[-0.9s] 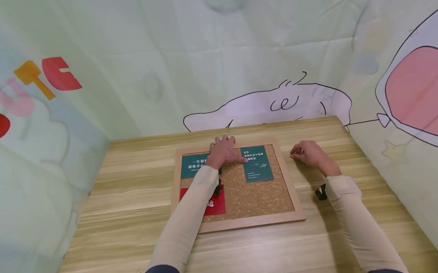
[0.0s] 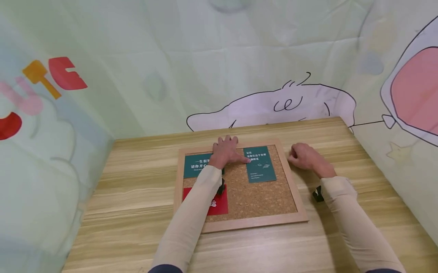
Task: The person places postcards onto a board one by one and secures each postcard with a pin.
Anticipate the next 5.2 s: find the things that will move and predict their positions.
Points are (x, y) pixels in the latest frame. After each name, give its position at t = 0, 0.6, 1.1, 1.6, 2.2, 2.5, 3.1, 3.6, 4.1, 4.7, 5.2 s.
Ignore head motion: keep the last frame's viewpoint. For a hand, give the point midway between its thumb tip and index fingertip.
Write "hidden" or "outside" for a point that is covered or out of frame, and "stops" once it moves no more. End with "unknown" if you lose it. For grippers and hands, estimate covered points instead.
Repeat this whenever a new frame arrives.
small push pin: (283, 149) (274, 145) (262, 148) stops
right hand: (283, 157) (266, 147) (253, 149) (253, 148) (254, 150) (256, 150) (256, 150) (254, 150) stops

